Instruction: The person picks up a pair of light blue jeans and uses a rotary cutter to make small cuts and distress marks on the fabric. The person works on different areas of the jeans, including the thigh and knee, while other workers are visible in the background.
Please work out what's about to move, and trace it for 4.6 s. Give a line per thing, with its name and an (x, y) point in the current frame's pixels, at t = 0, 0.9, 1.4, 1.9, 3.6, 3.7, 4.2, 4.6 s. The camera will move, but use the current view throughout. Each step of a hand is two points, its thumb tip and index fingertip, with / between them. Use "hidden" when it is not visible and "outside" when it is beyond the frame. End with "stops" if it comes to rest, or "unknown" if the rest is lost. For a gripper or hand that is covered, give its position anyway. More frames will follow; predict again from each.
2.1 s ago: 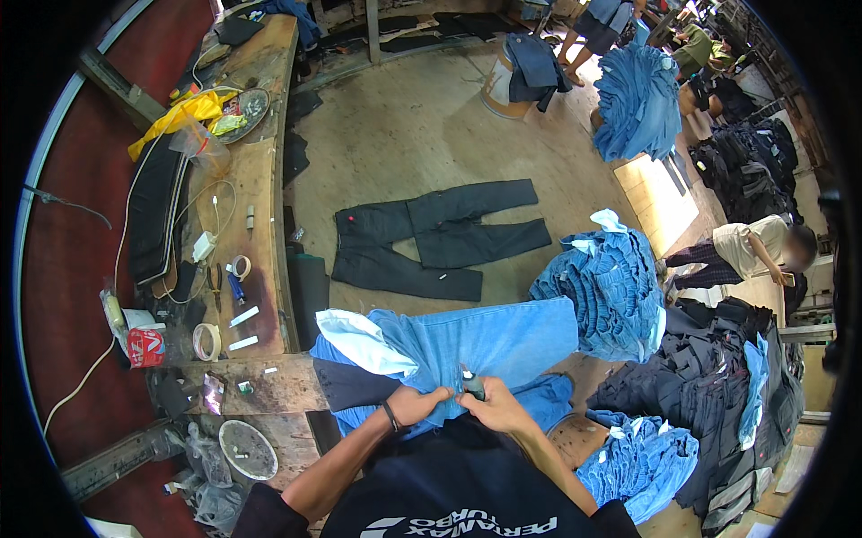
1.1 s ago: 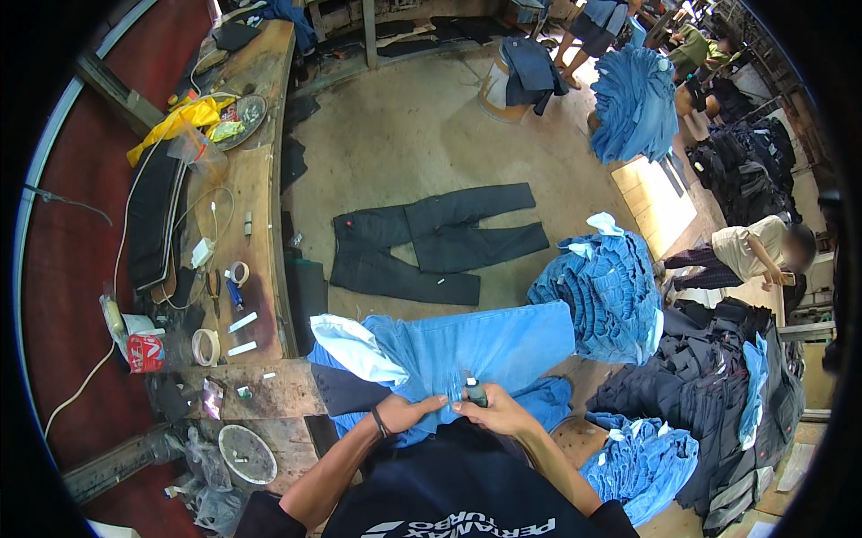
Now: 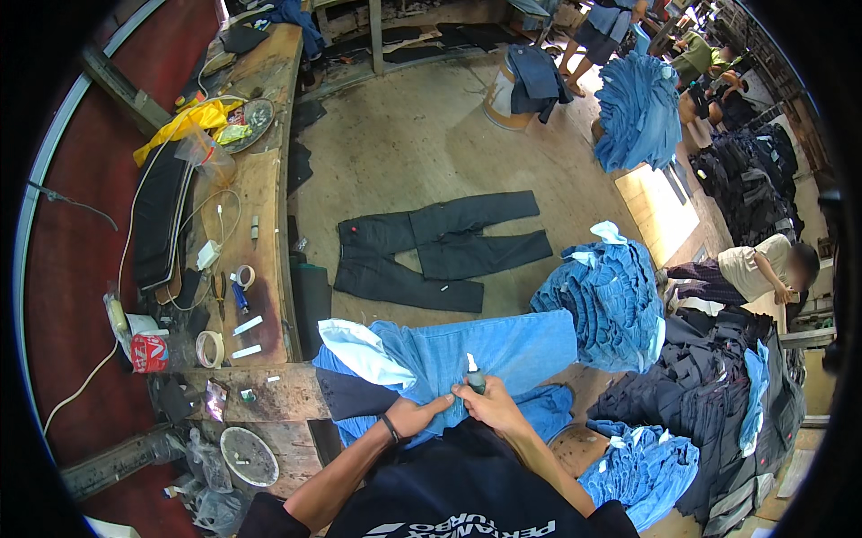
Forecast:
grey-green rotary cutter: (474, 378) (477, 378) (484, 388) (480, 399) (501, 404) (497, 403) (512, 387) (504, 386)
left hand: (450, 400)/(452, 385) (446, 399)/(448, 384) (449, 403)/(451, 393) (451, 402)/(454, 393) (421, 386)/(434, 400) (427, 388)/(431, 399) (432, 384)/(444, 398) (437, 386)/(451, 402)
right hand: (455, 387)/(463, 396) (456, 386)/(465, 397) (464, 400)/(468, 405) (461, 409)/(464, 417) (490, 415)/(490, 397) (490, 409)/(491, 390) (504, 397)/(509, 380) (497, 397)/(501, 380)

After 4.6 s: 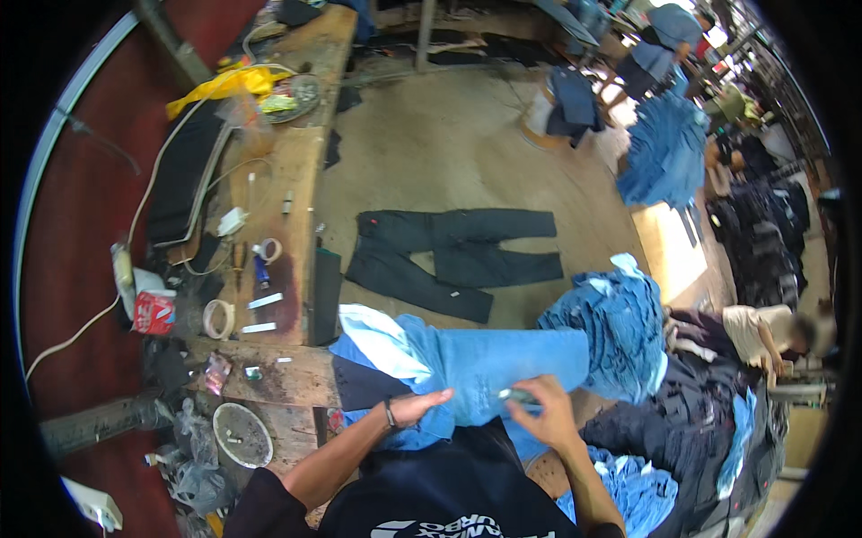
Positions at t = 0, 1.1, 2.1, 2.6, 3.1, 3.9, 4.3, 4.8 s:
grey-green rotary cutter: (520, 397) (310, 192) (550, 385) (544, 400) (534, 388) (528, 372) stops
small taped wire brush: (287, 203) hidden (527, 382) (529, 391) (512, 383) (509, 366) stops
left hand: (451, 389)/(458, 407) (487, 400)/(501, 401) (432, 377)/(448, 390) (428, 375)/(450, 386) (425, 376)/(447, 388) stops
right hand: (511, 407)/(517, 390) (302, 204)/(320, 192) (530, 380)/(538, 370) (519, 393)/(533, 384) (509, 384)/(521, 371) (512, 362)/(527, 350) (510, 366)/(525, 354) (508, 372)/(520, 360)

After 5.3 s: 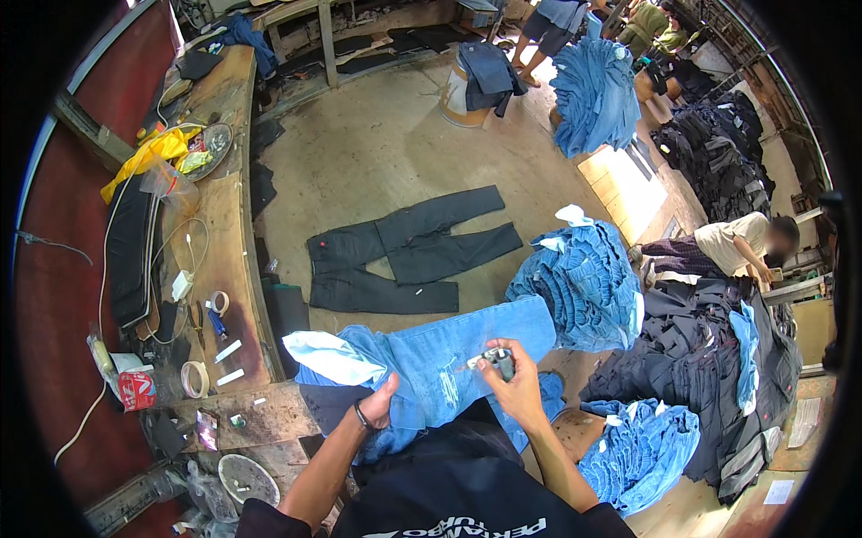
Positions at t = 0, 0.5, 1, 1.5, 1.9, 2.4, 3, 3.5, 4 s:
grey-green rotary cutter: (505, 364) (495, 369) (496, 360) (490, 362) (484, 364) (505, 356) (508, 402) (498, 414) (505, 405)
small taped wire brush: (480, 359) (471, 364) (474, 352) (465, 357) (459, 359) (484, 347) (486, 390) (475, 404) (484, 393)
right hand: (479, 362)/(489, 345) (476, 362)/(486, 346) (475, 356)/(487, 338) (472, 355)/(483, 339) (462, 363)/(471, 343) (482, 356)/(495, 340) (488, 393)/(504, 381) (478, 406)/(490, 394) (486, 399)/(500, 390)

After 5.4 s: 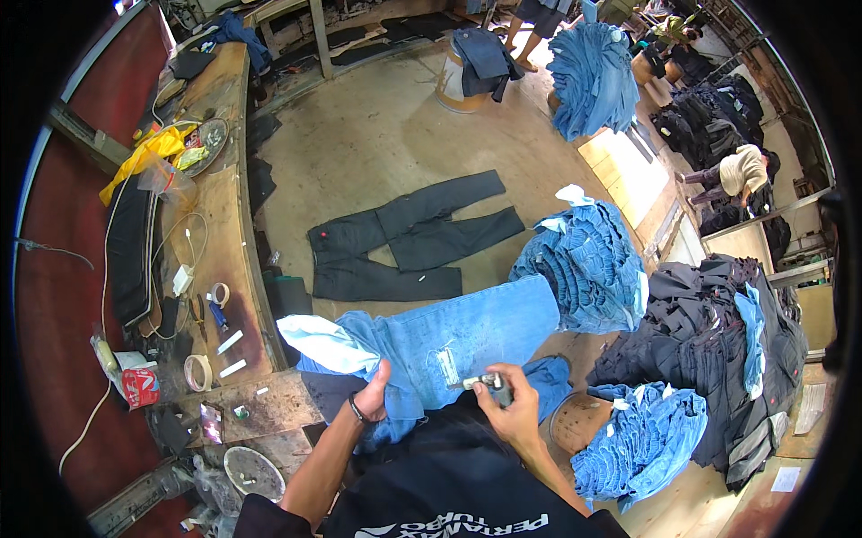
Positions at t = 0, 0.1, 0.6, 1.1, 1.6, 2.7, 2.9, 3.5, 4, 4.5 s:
grey-green rotary cutter: (498, 391) (497, 390) (508, 375) (495, 345) (518, 321) (494, 286) (503, 288) (475, 327) (468, 325) (469, 323)
small taped wire brush: (474, 382) (474, 379) (485, 362) (468, 337) (492, 314) (467, 283) (482, 286) (448, 326) (442, 331) (441, 332)
left hand: (378, 359)/(415, 360) (378, 359)/(416, 360) (380, 361)/(418, 361) (382, 363)/(417, 362) (377, 364)/(412, 370) (437, 347)/(414, 329) (430, 337)/(422, 336) (418, 333)/(411, 331) stops
right hand: (487, 378)/(501, 364) (478, 385)/(490, 368) (486, 369)/(501, 354) (470, 342)/(479, 327) (494, 315)/(502, 308) (479, 281)/(477, 281) (491, 281)/(493, 282) (455, 321)/(462, 323) (444, 325)/(445, 328) (446, 326)/(445, 330)

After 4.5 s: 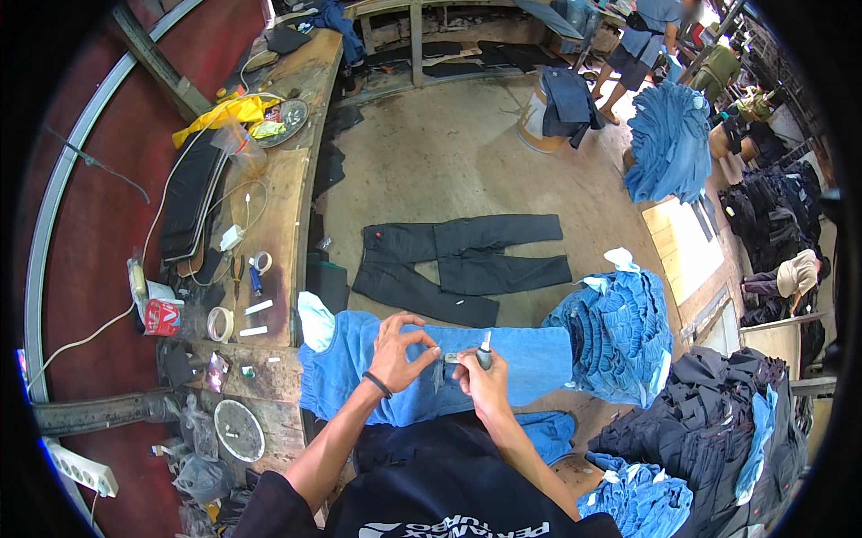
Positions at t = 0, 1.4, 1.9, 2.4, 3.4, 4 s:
light blue jeans: (434, 371) (434, 367) (511, 353) (584, 272) (421, 367) (415, 369)
grey-green rotary cutter: (483, 356) (578, 318) (680, 283) (720, 154) (276, 373) (557, 345)
small taped wire brush: (455, 358) (567, 306) hidden hidden (258, 371) (261, 372)
left hand: (436, 354)/(429, 349) (319, 411)/(299, 396) (382, 408)/(369, 406) (473, 340)/(467, 342) (344, 407)/(340, 398) (335, 372)/(316, 362)
right hand: (461, 354)/(460, 357) (568, 309)/(573, 307) (676, 282)/(688, 266) (714, 144)/(722, 133) (269, 380)/(277, 371) (554, 337)/(560, 328)

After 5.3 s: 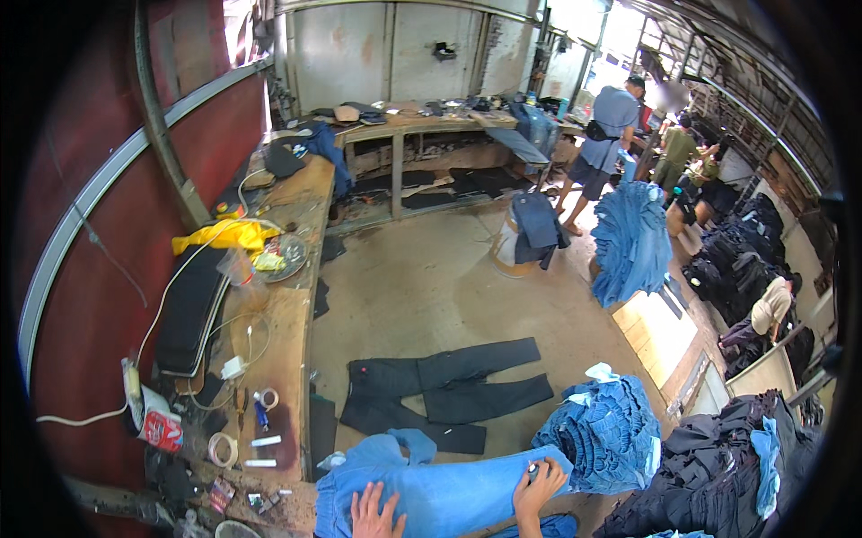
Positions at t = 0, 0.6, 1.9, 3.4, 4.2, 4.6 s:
light blue jeans: (438, 495) (438, 493) (420, 495) (435, 491) (418, 492) (417, 493)
grey-green rotary cutter: (532, 473) (534, 478) (432, 527) (424, 524) (420, 535) (420, 534)
left hand: (403, 522)/(393, 500) (419, 490)/(409, 463) (454, 454)/(418, 455) (444, 440)/(424, 438) (451, 439)/(431, 436) (452, 440)/(432, 435)
right hand: (526, 473)/(535, 466) (528, 476)/(536, 471) (420, 523)/(430, 509) (416, 528)/(429, 510) (411, 533)/(418, 517) (412, 532)/(418, 515)

